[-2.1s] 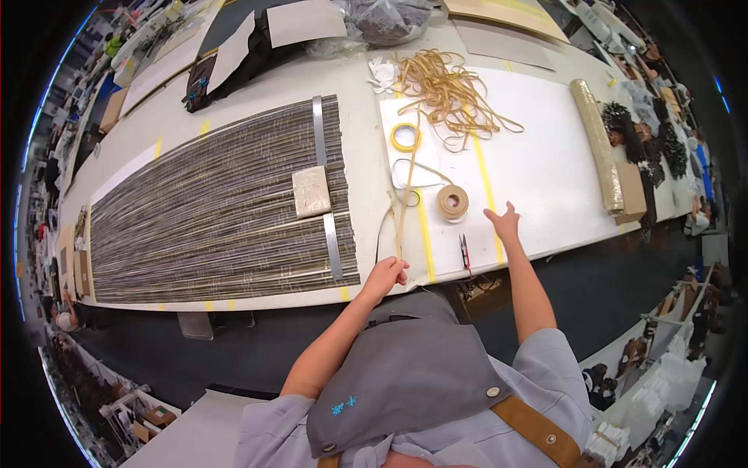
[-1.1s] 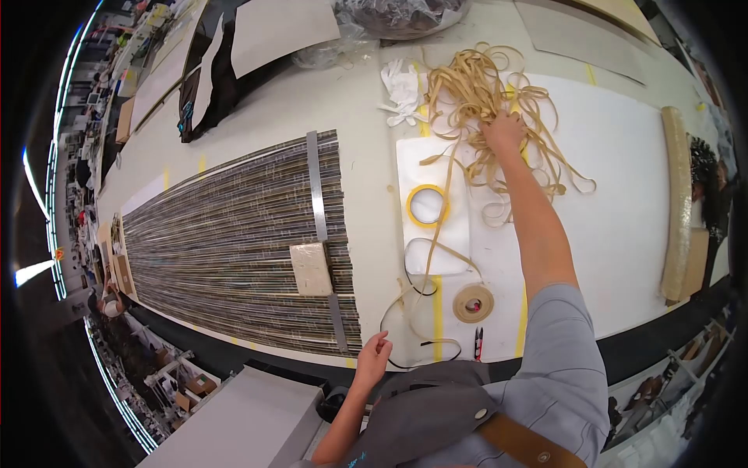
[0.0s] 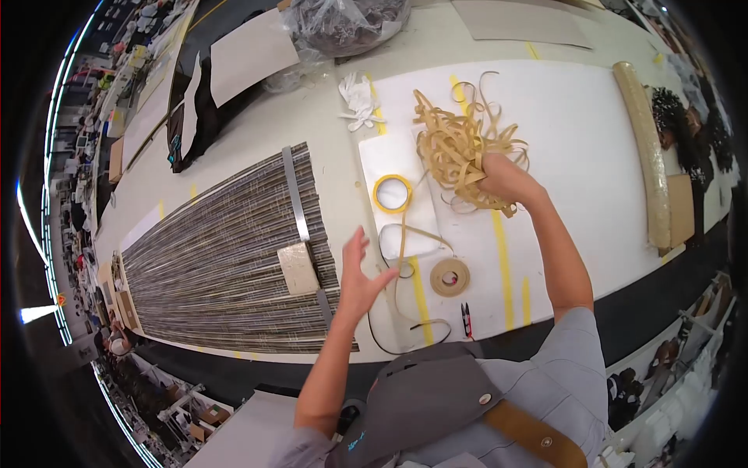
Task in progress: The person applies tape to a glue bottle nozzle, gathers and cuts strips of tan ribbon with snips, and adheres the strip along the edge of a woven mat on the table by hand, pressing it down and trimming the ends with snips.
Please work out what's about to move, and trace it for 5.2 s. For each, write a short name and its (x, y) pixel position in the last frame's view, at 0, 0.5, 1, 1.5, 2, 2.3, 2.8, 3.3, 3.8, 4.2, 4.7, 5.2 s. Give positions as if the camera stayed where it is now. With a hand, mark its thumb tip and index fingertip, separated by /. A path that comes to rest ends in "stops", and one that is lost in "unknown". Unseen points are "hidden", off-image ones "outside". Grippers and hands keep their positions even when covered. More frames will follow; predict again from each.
tangled bundle of tan ribbon: (465, 150) (476, 317) (265, 345) (354, 451) outside outside outside outside outside outside outside outside
red-handled thread snips: (466, 319) (466, 319) (466, 319) (466, 319) (466, 319) (468, 314) (471, 306) (444, 329) (361, 386) (352, 405) (380, 419) outside
left hand: (397, 272)/(359, 228) (470, 262)/(476, 244) (170, 376)/(202, 374) (380, 447)/(374, 427) outside/(351, 456) outside outside outside outside outside outside outside
right hand: (481, 182)/(480, 176) (578, 203)/(541, 176) (449, 342)/(428, 341) (345, 464)/(349, 458) (374, 467)/(366, 462) (439, 379)/(440, 373) (471, 316)/(477, 310) (435, 334)/(436, 326) (362, 392)/(365, 385) (353, 406)/(344, 399) (383, 429)/(387, 426) outside

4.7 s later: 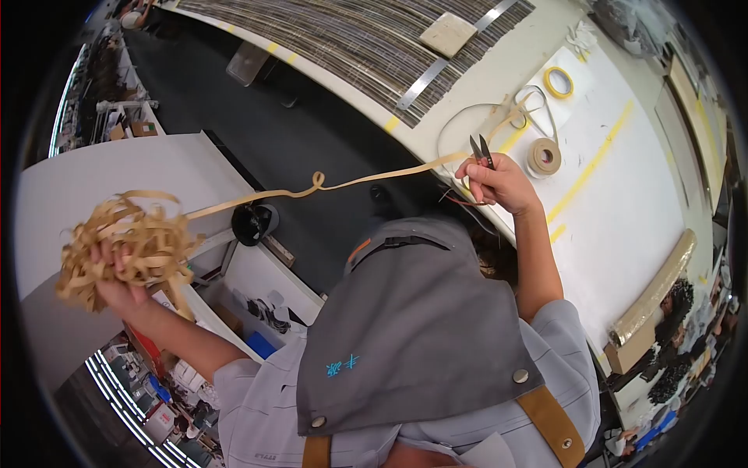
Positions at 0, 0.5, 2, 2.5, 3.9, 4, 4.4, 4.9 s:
tangled bundle of tan ribbon: (126, 248) (272, 236) (91, 258) (82, 209) (104, 62) (112, 49) (122, 39) (126, 28)
red-handled thread snips: (483, 153) (316, 263) (207, 197) (188, 166) (157, 76) (159, 70) (167, 75) (171, 69)
left hand: (94, 256)/(99, 254) (273, 270)/(274, 214) (133, 208)/(135, 194) (109, 161)/(112, 150) (99, 56)/(103, 52) (108, 43)/(112, 39) (118, 34)/(122, 29) (127, 22)/(129, 19)
right hand: (467, 168)/(459, 176) (313, 275)/(315, 274) (204, 214)/(213, 215) (186, 179)/(192, 180) (151, 84)/(155, 86) (153, 78)/(156, 81) (162, 82)/(165, 84) (168, 74)/(170, 76)

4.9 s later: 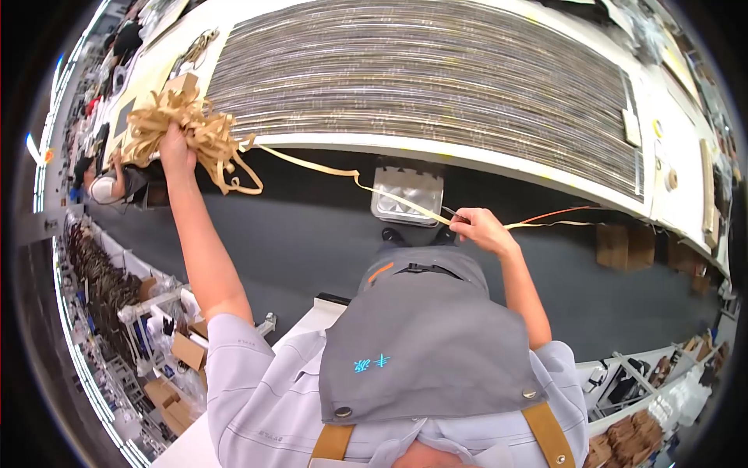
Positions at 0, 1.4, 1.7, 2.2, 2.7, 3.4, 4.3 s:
tangled bundle of tan ribbon: (185, 129) (249, 36) (259, 34) (287, 64) stops
red-handled thread snips: (456, 215) (422, 163) (415, 156) (414, 151) (422, 146) (508, 178) hidden
left hand: (178, 114)/(181, 107) (256, 32)/(258, 34) (263, 31)/(263, 36) (282, 34)/(282, 31) (413, 159)/(420, 154) (408, 159)/(403, 165) (384, 177)/(383, 173)
right hand: (454, 227)/(456, 228) (420, 172)/(423, 178) (415, 166)/(418, 171) (416, 163)/(419, 167) (419, 160)/(422, 164) (505, 178)/(502, 175) (613, 194)/(610, 198)

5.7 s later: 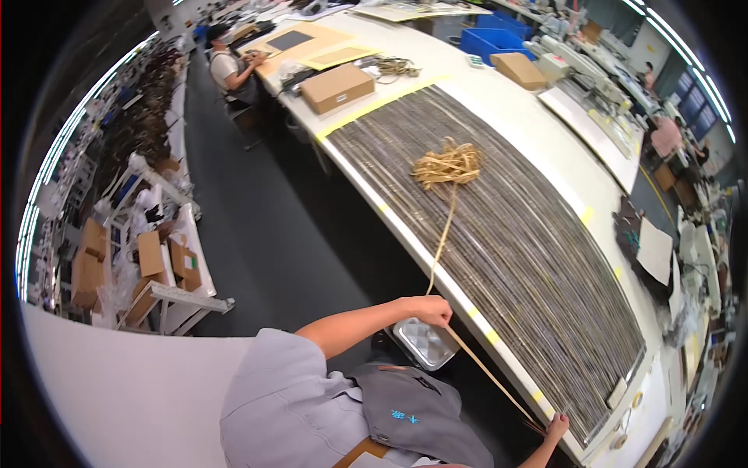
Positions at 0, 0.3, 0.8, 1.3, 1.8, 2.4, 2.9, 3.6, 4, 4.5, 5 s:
red-handled thread snips: (563, 414) (579, 414) (583, 410) (585, 398) (578, 399) stops
stool with shiny metal seat: (425, 340) (425, 340) (425, 340) (425, 340) (425, 340) (425, 340) (425, 340) (422, 351) (415, 356) hidden hidden
left hand: (443, 327)/(441, 324) (448, 323)/(445, 321) (458, 324)/(453, 321) (462, 320)/(457, 317) (467, 321)/(464, 319) (469, 311)/(466, 310) (416, 336)/(415, 335) (436, 325)/(442, 317) (428, 348)/(435, 342) (421, 353)/(423, 350) (427, 350)/(428, 349)
right hand: (557, 413)/(557, 416) (570, 415)/(569, 419) (579, 410)/(576, 417) (581, 397)/(579, 403) (529, 361)/(533, 351) (492, 348)/(490, 352) (477, 348)/(477, 355) (470, 357)/(468, 362) (470, 352)/(469, 357) (469, 349)/(467, 353) (474, 357)/(473, 360)

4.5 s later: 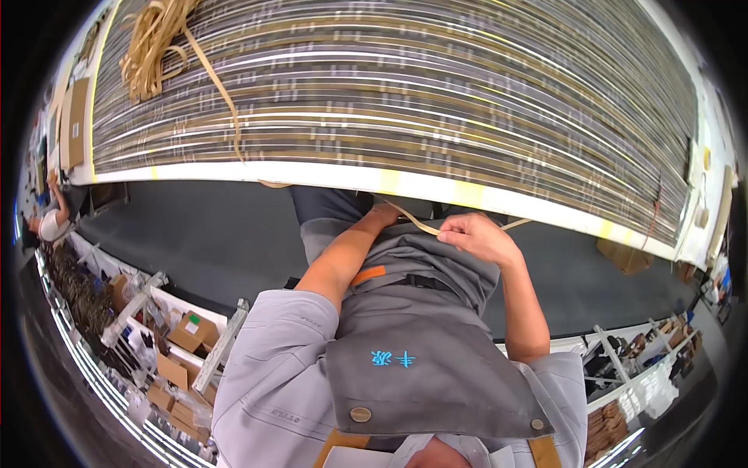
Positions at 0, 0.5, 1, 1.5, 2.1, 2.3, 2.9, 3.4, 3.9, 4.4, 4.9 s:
left hand: (403, 219)/(403, 210) (405, 209)/(407, 205) (405, 204)/(406, 201) (401, 221)/(402, 212) (231, 143)/(234, 144) (327, 251)/(325, 249) (333, 190)/(336, 191) (356, 148)/(359, 152) (346, 171)/(349, 174) (347, 217)/(345, 210) (425, 224)/(437, 209)
right hand: (441, 236)/(445, 238) (462, 237)/(464, 235) (456, 242)/(455, 236) (444, 236)/(446, 219) (438, 254)/(438, 251) (436, 260)/(436, 256) (486, 240)/(481, 245) (479, 235)/(474, 239) (483, 216)/(479, 219) (521, 221)/(522, 216) (518, 207)/(521, 200)

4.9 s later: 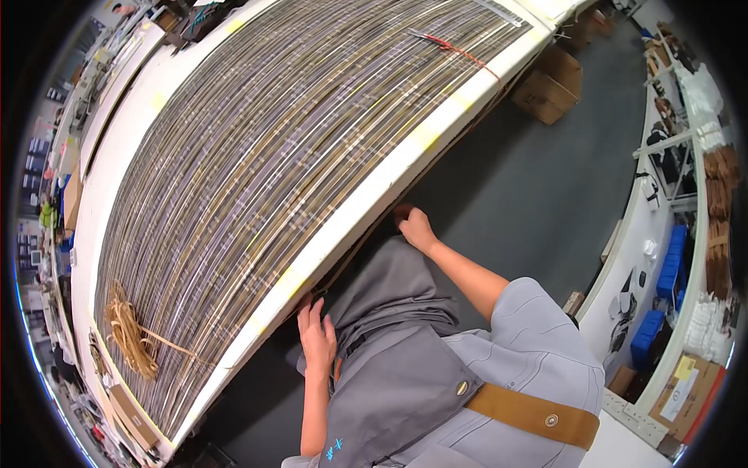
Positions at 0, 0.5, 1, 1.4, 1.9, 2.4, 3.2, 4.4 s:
red-handled thread snips: (434, 40) (434, 40) (434, 40) (434, 40) (434, 40) (427, 38) hidden (499, 116)
left hand: (325, 318)/(320, 301) (340, 330)/(339, 328) (319, 376)/(324, 377) (309, 376)/(315, 378) (309, 368)/(315, 372) (304, 365)/(308, 366) (313, 357)/(316, 359) (315, 397)/(322, 397)
right hand: (398, 218)/(396, 211) (416, 217)/(419, 217) (459, 171)/(445, 173) (487, 160)/(481, 162) (459, 50)/(468, 42) (435, 42)/(441, 35) (519, 34)/(518, 33) (497, 120)/(489, 113)

